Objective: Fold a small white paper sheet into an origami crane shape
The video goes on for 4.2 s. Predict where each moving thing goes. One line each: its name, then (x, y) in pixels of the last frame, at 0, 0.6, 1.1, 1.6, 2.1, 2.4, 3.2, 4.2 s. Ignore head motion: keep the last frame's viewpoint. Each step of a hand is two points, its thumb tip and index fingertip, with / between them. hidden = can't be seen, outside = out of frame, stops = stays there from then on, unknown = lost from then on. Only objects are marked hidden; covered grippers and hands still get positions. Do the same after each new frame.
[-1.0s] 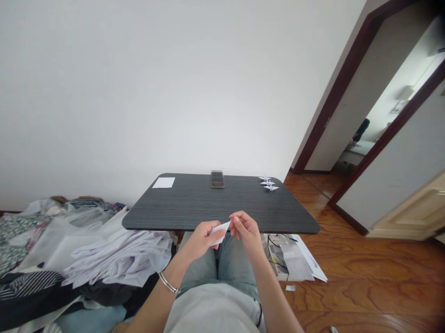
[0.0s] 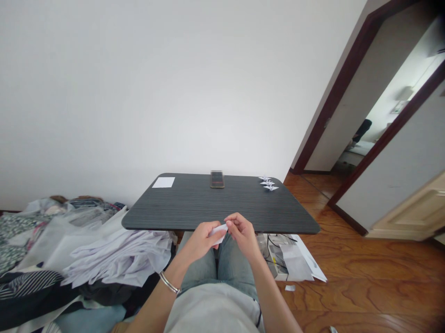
right hand: (228, 221)/(228, 226) (227, 220)/(231, 231) (227, 219)/(231, 229) (237, 214)/(230, 228) (238, 216)/(229, 216) (235, 223)/(229, 220) (241, 218)/(238, 222) (234, 222)/(233, 224)

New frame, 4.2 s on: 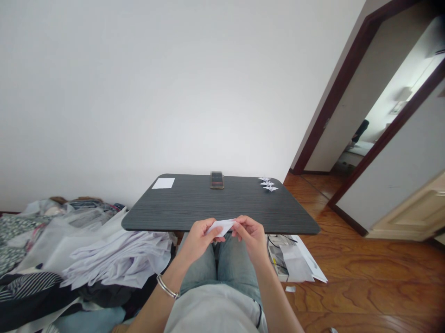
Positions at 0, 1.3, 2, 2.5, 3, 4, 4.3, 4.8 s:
partly folded white paper: (222, 227) (223, 228) (224, 229) (223, 229) (224, 228) (224, 228) (221, 222) (215, 203)
left hand: (224, 226)/(221, 236) (226, 228)/(223, 238) (227, 228)/(225, 238) (223, 223)/(223, 237) (222, 222)/(227, 236) (225, 227)/(224, 239) (221, 220)/(222, 230) (217, 205)/(218, 211)
right hand: (234, 223)/(232, 225) (235, 222)/(234, 229) (238, 219)/(233, 224) (232, 220)/(233, 217) (233, 220)/(234, 212) (236, 216)/(235, 212) (240, 210)/(235, 207) (220, 205)/(220, 207)

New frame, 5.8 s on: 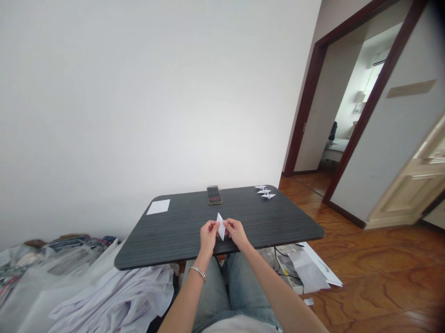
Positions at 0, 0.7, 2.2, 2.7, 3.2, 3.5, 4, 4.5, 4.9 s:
partly folded white paper: (220, 226) (219, 225) (230, 237) (231, 233) (233, 233) (233, 232) (232, 235) stops
left hand: (221, 223)/(221, 227) (217, 222)/(215, 221) (227, 234)/(225, 235) (236, 245)/(227, 239) (230, 240)/(233, 240) (228, 240)/(232, 238) (226, 242)/(230, 242) stops
right hand: (224, 222)/(225, 229) (226, 221)/(223, 222) (233, 237)/(232, 232) (234, 235)/(234, 237) (237, 235)/(235, 237) (237, 236)/(233, 235) (237, 241)/(234, 241) (237, 242)/(237, 244) (236, 243)/(239, 245)

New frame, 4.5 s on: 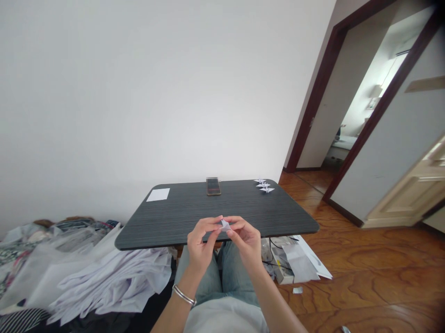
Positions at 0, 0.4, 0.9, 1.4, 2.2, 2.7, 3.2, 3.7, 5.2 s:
partly folded white paper: (225, 226) (226, 226) (226, 227) (222, 228) (223, 228) (223, 229) (222, 232) stops
left hand: (218, 230)/(222, 230) (218, 229)/(222, 229) (222, 228)/(220, 224) (222, 225)/(217, 219) (222, 224)/(216, 221) (224, 224)/(223, 219) (224, 223)/(225, 223) (223, 220)/(223, 219) (218, 219)/(217, 222)
right hand: (229, 231)/(229, 232) (227, 231)/(231, 233) (230, 226)/(235, 225) (227, 226)/(230, 222) (227, 225)/(228, 222) (226, 225)/(225, 231) (226, 227)/(231, 227) (224, 228)/(228, 225) (222, 229)/(221, 234)

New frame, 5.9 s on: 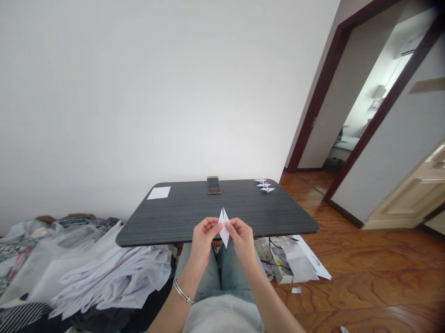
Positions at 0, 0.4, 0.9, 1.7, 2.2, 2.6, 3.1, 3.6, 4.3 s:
partly folded white paper: (224, 228) (223, 227) (219, 224) (217, 220) (217, 224) stops
right hand: (227, 223)/(225, 230) (227, 222)/(231, 214) (228, 222)/(231, 218) (225, 219)/(225, 218) (223, 223)/(224, 221) stops

